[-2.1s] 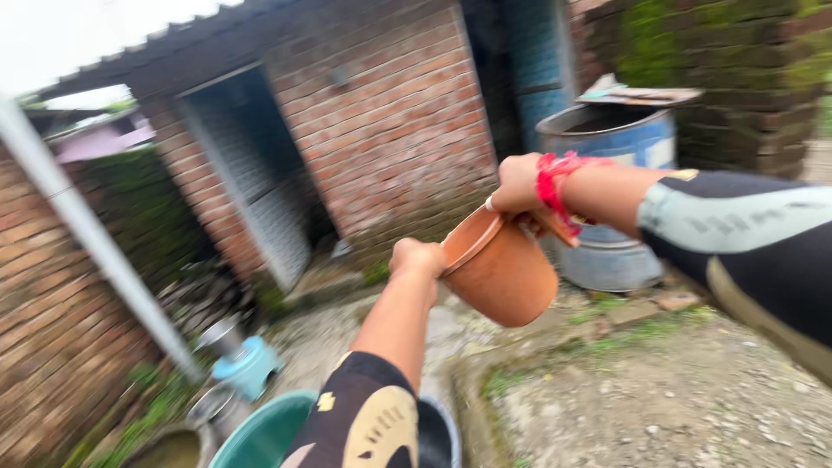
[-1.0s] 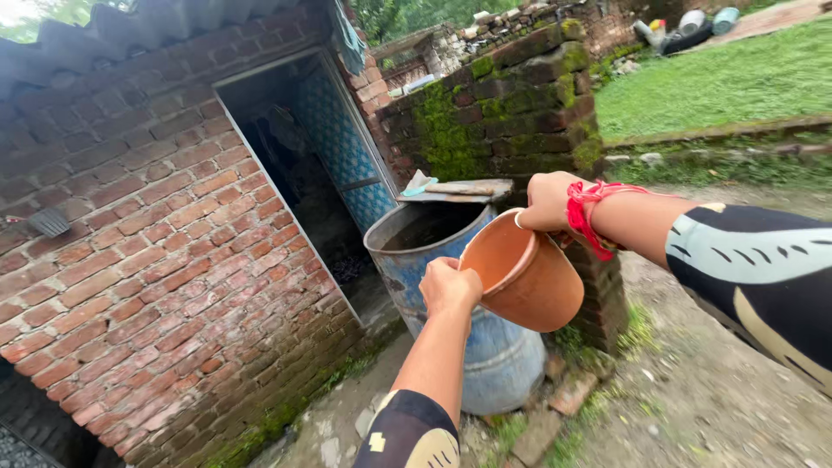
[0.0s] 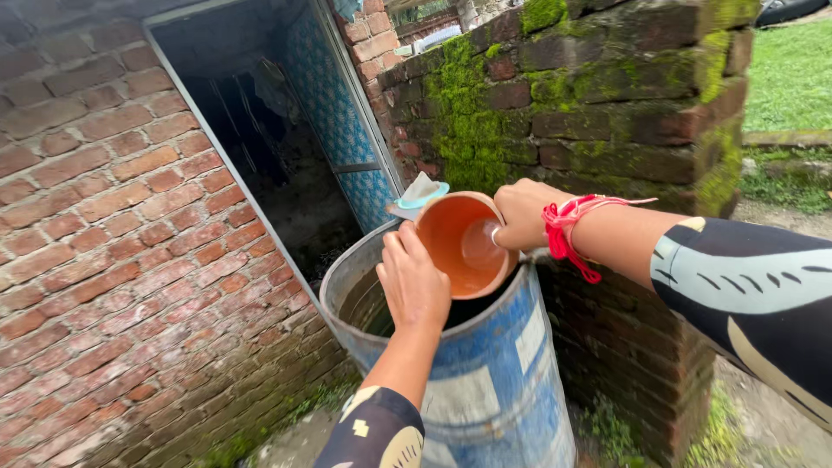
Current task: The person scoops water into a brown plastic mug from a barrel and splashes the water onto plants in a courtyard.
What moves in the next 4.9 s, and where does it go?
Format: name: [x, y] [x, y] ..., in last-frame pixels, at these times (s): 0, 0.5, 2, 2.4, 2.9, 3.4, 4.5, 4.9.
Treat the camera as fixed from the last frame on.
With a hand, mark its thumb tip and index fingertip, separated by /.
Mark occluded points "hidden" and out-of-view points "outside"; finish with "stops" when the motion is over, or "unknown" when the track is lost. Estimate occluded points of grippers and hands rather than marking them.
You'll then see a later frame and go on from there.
brown plastic mug: [467, 244] [439, 255] [445, 350] [443, 357] [453, 390] [462, 400] [451, 396] [432, 337]
left hand: [423, 262]/[412, 231] [405, 271]/[392, 241] [438, 387]/[399, 352] [445, 391]/[399, 356] [432, 408]/[407, 387] [432, 393]/[415, 392] [422, 400]/[410, 384] [409, 356]/[387, 322]
right hand: [507, 238]/[520, 238] [468, 242]/[476, 240] [471, 353]/[447, 316] [465, 371]/[456, 327] [476, 386]/[471, 359] [458, 365]/[470, 369] [450, 366]/[467, 374] [447, 317]/[452, 303]

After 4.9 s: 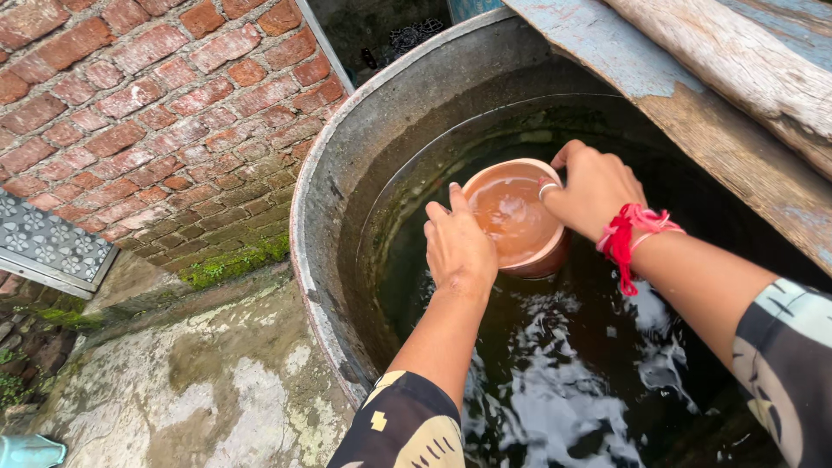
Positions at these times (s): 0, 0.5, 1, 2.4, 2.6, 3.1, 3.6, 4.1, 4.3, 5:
brown plastic mug: [514, 218] [505, 246] [514, 269] outside outside hidden hidden hidden hidden hidden
left hand: [473, 239]/[447, 184] [458, 260]/[439, 215] [459, 269]/[450, 271] outside unknown
right hand: [546, 193]/[560, 168] [515, 204]/[522, 190] [512, 219]/[520, 210] outside outside unknown

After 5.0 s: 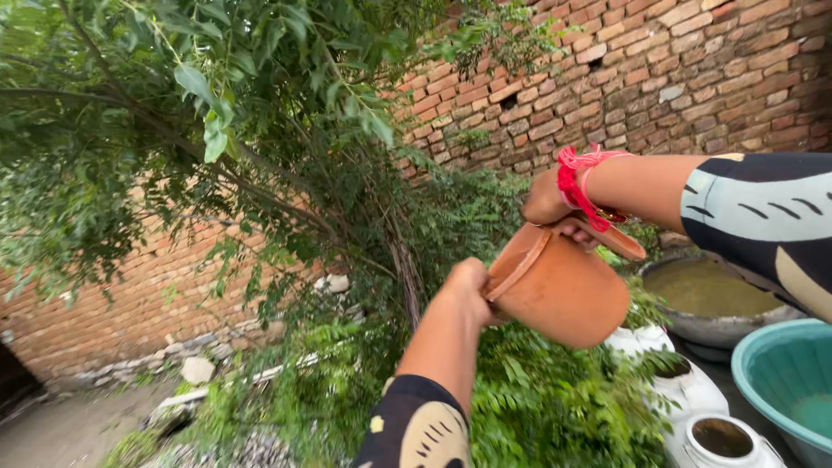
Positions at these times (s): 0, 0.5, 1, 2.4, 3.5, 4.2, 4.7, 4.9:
brown plastic mug: [556, 285] [510, 296] [479, 301] [585, 316] [612, 292] [611, 270] [613, 305] [610, 301]
left hand: [481, 271]/[495, 269] [458, 279]/[471, 271] [432, 284]/[447, 274] [545, 257]/[537, 262] [617, 253]/[614, 271] [532, 232]/[530, 231] [605, 285]/[608, 293] [615, 313]/[616, 325]
right hand: [540, 215]/[558, 229] [490, 228]/[502, 244] [462, 239]/[473, 255] [605, 272]/[620, 279] [626, 256]/[620, 257] [631, 253]/[619, 246] [633, 291]/[621, 277] [632, 290]/[619, 276]

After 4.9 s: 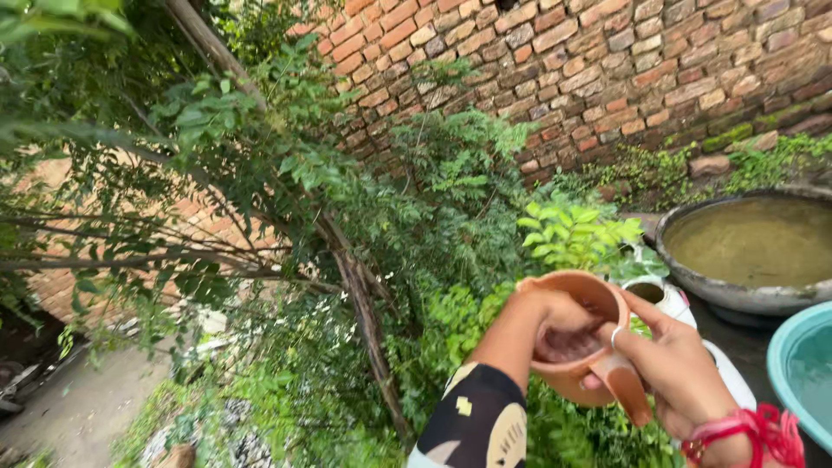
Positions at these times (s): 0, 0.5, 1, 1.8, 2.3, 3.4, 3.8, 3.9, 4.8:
brown plastic mug: [578, 341] [602, 344] [587, 359] [590, 362] [595, 370] [594, 374] [587, 384] [589, 388] [606, 391]
left hand: [600, 329]/[598, 346] [515, 234]/[516, 242] [552, 252]/[555, 259] [518, 235]/[512, 224] [617, 379]/[625, 365] [479, 238]/[476, 231] [597, 380]/[601, 381] [598, 374]/[601, 364] [511, 291]/[514, 294]
right hand: [611, 332]/[602, 297] [640, 341]/[632, 306] [627, 353]/[623, 320] [626, 355]/[618, 324] [629, 361]/[620, 331] [638, 371]/[630, 336] [626, 379]/[618, 343] [627, 384]/[620, 347] [651, 387]/[642, 351]

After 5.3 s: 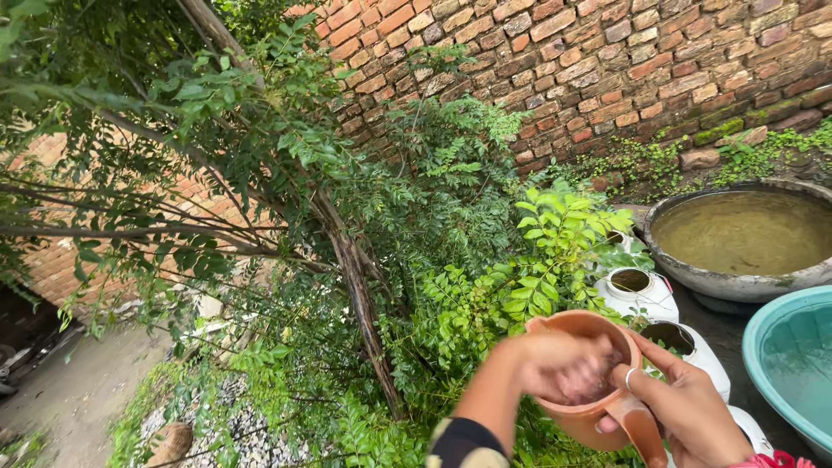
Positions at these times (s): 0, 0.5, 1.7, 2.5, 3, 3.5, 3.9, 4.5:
brown plastic mug: [588, 378] [585, 380] [560, 373] [547, 375] [567, 380] [594, 360] [591, 364] [596, 373]
left hand: [598, 344]/[587, 354] [458, 258]/[457, 268] [498, 287]/[486, 291] [526, 332]/[529, 347] [527, 317]/[532, 308] [442, 268]/[444, 272] [587, 327]/[597, 342] [519, 280]/[507, 285]
right hand: [624, 372]/[620, 339] [629, 372]/[626, 343] [597, 362]/[591, 331] [583, 367]/[574, 334] [604, 370]/[599, 339] [633, 355]/[630, 322] [631, 359]/[625, 330] [640, 365]/[633, 337]

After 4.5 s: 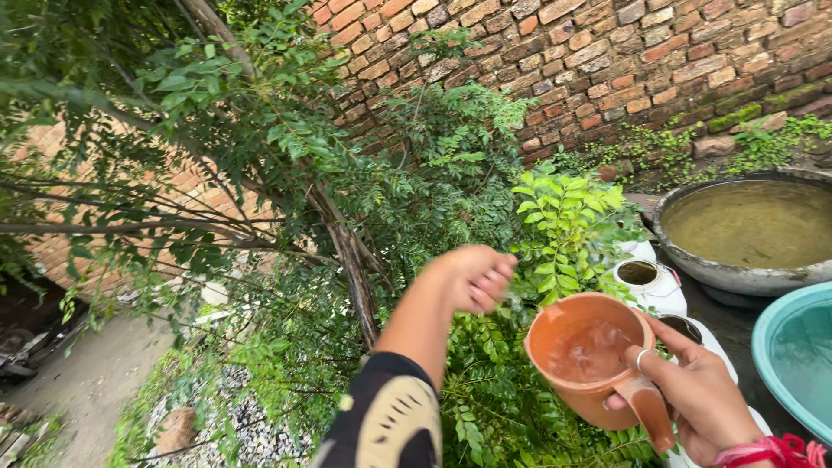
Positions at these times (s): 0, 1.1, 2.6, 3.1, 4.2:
brown plastic mug: [593, 359] [535, 364] [540, 354] [567, 356] [563, 365]
left hand: [516, 265]/[503, 270] [571, 365]/[575, 372] [579, 344]/[580, 352] [486, 271]/[474, 282] [552, 312]/[553, 304]
right hand: [637, 351]/[632, 323] [567, 354]/[561, 322] [573, 350]/[569, 318] [609, 349]/[609, 322] [601, 358]/[592, 324]

